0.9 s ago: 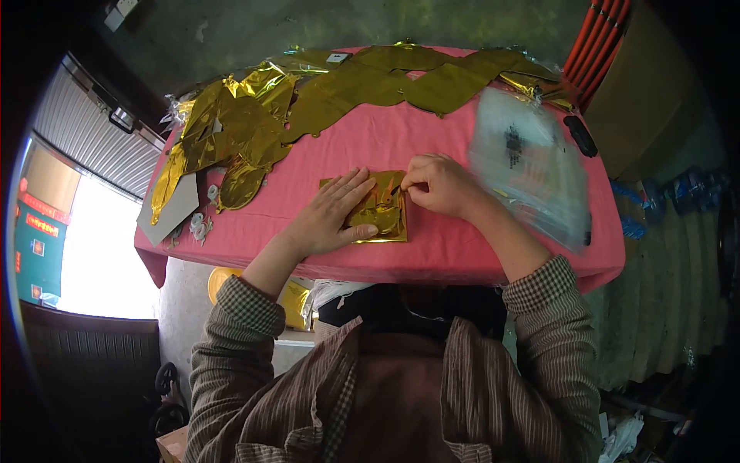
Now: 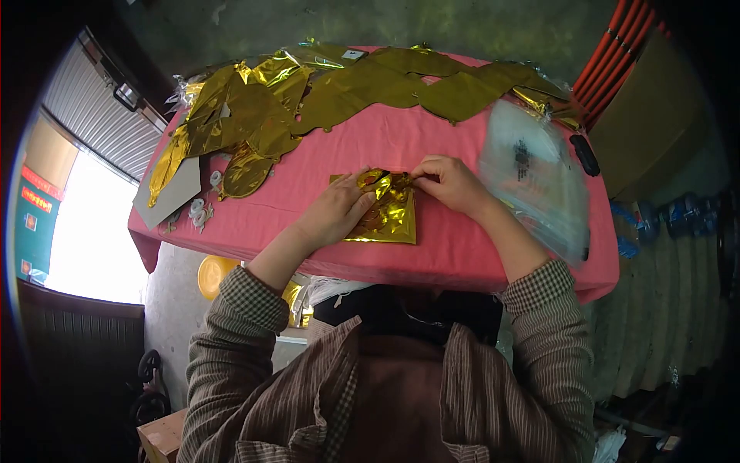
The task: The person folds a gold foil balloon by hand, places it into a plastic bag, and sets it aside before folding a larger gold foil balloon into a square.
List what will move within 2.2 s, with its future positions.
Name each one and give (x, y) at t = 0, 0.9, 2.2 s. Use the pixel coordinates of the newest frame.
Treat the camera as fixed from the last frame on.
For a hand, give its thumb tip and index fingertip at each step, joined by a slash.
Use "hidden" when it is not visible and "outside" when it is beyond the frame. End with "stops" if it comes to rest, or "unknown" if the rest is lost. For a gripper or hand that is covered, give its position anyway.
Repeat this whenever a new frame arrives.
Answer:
left hand: (371, 198)/(362, 204) (380, 225)/(387, 188) (376, 226)/(384, 187)
right hand: (418, 181)/(413, 178) (416, 179)/(417, 172) (366, 211)/(381, 164)

